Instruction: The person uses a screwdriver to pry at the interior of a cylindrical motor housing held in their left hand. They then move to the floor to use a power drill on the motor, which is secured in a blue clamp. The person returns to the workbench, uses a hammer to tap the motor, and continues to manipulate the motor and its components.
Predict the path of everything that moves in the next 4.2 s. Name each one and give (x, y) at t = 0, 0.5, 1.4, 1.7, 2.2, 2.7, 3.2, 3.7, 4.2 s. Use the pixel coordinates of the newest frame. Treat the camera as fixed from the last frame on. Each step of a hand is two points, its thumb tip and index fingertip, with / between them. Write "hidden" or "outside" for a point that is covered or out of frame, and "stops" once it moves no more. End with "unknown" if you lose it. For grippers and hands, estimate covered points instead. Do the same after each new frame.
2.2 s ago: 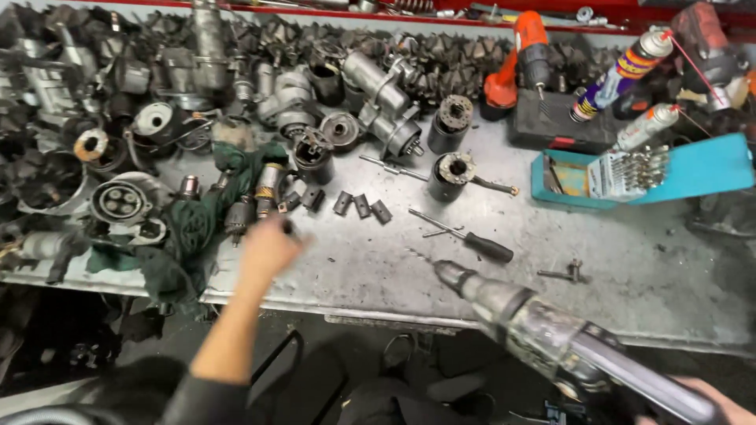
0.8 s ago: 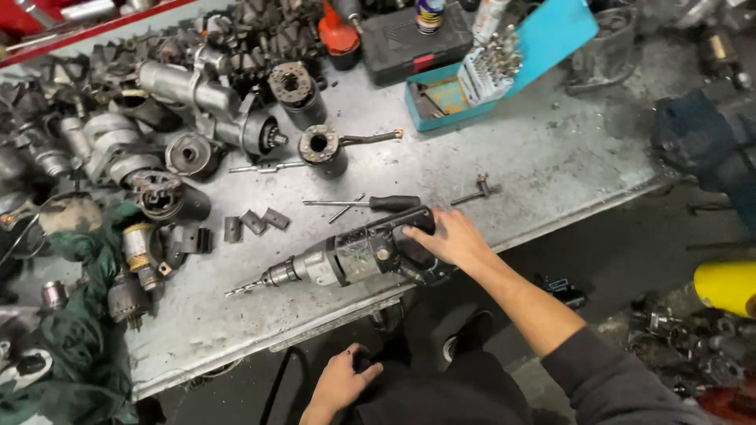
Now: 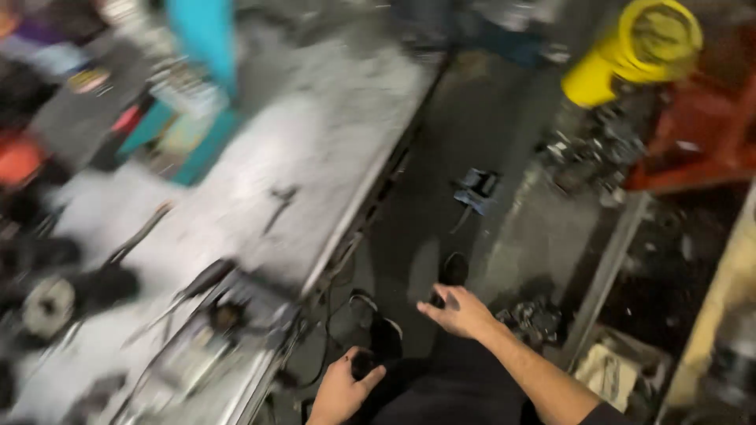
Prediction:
black cylindrical motor housing: (482, 185) (482, 185) (482, 185) (482, 185) (486, 182) (485, 183) (487, 182) (486, 184) (494, 167)
left hand: (382, 369)/(371, 358) (449, 305)/(436, 304) (486, 182)/(469, 172) (482, 164)/(463, 162) (494, 189)/(478, 174) (490, 189)/(477, 173) (492, 187)/(479, 172) (492, 189)/(478, 174) (497, 166)/(489, 171)
right hand: (420, 307)/(434, 291) (477, 271)/(478, 277) (440, 221)/(444, 227) (440, 226)/(441, 235) (453, 233)/(448, 232) (452, 226)/(446, 227) (453, 227)/(447, 226) (443, 232)/(441, 230) (460, 244)/(458, 245)

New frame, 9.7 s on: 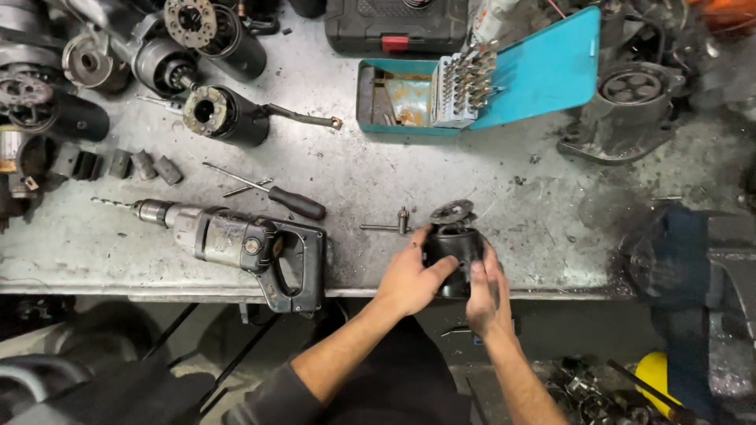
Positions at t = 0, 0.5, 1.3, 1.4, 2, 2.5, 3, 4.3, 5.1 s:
black cylindrical motor housing: (454, 254) (465, 247) stops
black-handled screwdriver: (287, 198) (287, 198) (300, 205) (299, 207) (466, 243) (556, 267) (576, 302) (160, 401) outside
left hand: (451, 263)/(427, 228) (462, 259)/(436, 229) (292, 202)/(303, 190) (291, 201)/(300, 193) (460, 279)/(482, 262) (570, 299)/(546, 275) (589, 337)/(563, 317) outside/(209, 383) outside
right hand: (479, 265)/(477, 236) (471, 262)/(495, 234) (517, 290)/(516, 275) (526, 304)/(524, 289) (598, 285)/(573, 271) (601, 285)/(576, 275) (607, 289)/(581, 276) (435, 305)/(439, 279) (391, 373)/(393, 363)

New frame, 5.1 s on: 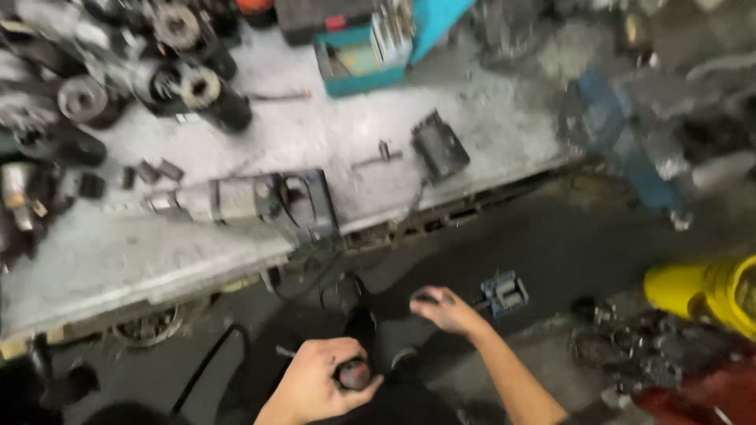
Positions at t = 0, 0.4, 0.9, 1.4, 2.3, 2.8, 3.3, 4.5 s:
black-handled screwdriver: (352, 374) outside outside (227, 410) (433, 116) (482, 65) (512, 72) (530, 93)
wooden-handled hammer: hidden hidden hidden hidden hidden hidden (554, 302) (645, 210)
left hand: (374, 382)/(354, 368) outside outside (285, 401)/(291, 391) (462, 119)/(457, 134) (516, 62)/(498, 77) (537, 85)/(513, 94) (544, 115)/(533, 104)
right hand: (413, 307)/(413, 303) (431, 299)/(425, 305) (360, 264)/(362, 269) (354, 255)/(359, 252) unknown

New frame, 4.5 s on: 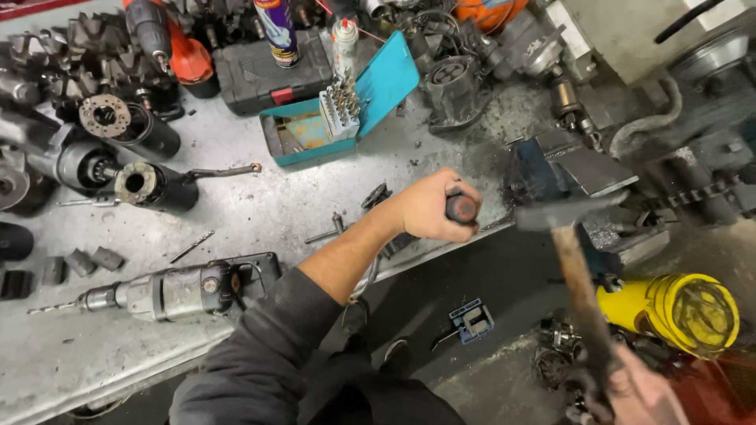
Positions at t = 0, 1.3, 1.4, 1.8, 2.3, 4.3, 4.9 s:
black-handled screwdriver: (461, 208) (467, 207) (468, 206) (463, 203) (462, 195) (387, 135) (354, 155)
wooden-handled hammer: (579, 281) (552, 258) (597, 250) (646, 241) (604, 247) (681, 306) (542, 383)
left hand: (474, 231)/(465, 218) (478, 231)/(472, 215) (478, 230)/(470, 217) (476, 226)/(469, 212) (477, 220)/(468, 207) (432, 148)/(415, 148) (358, 159)/(346, 161)
right hand: (618, 363)/(598, 351) (586, 343)/(589, 334) (621, 345)/(619, 337) (617, 346)/(604, 342) (565, 342)/(573, 339) (645, 359)/(624, 354) outside

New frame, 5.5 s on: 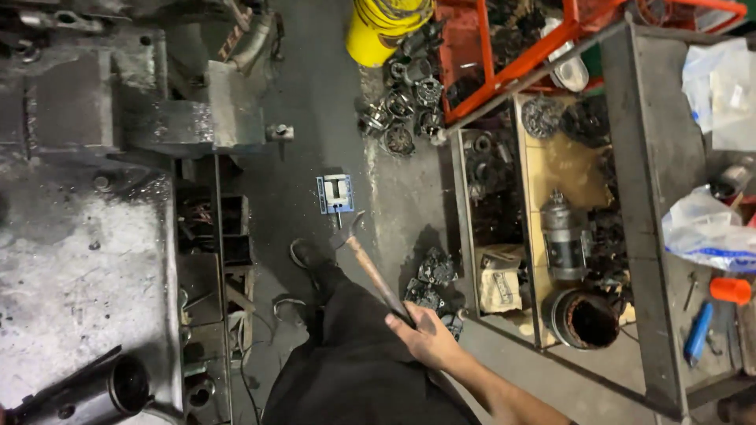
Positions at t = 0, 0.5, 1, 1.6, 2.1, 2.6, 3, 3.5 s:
black cylindrical motor housing: (94, 392) (94, 392) (94, 392) (94, 392) (94, 392) (91, 380) outside outside
wooden-handled hammer: (372, 272) (367, 261) (318, 253) (200, 254) (85, 275) (74, 287) outside outside
right hand: (388, 320)/(398, 325) (394, 297)/(396, 299) (365, 273)/(376, 275) (271, 254)/(275, 239) (170, 261)/(170, 235) (168, 284)/(156, 247) (151, 369)/(122, 346) outside

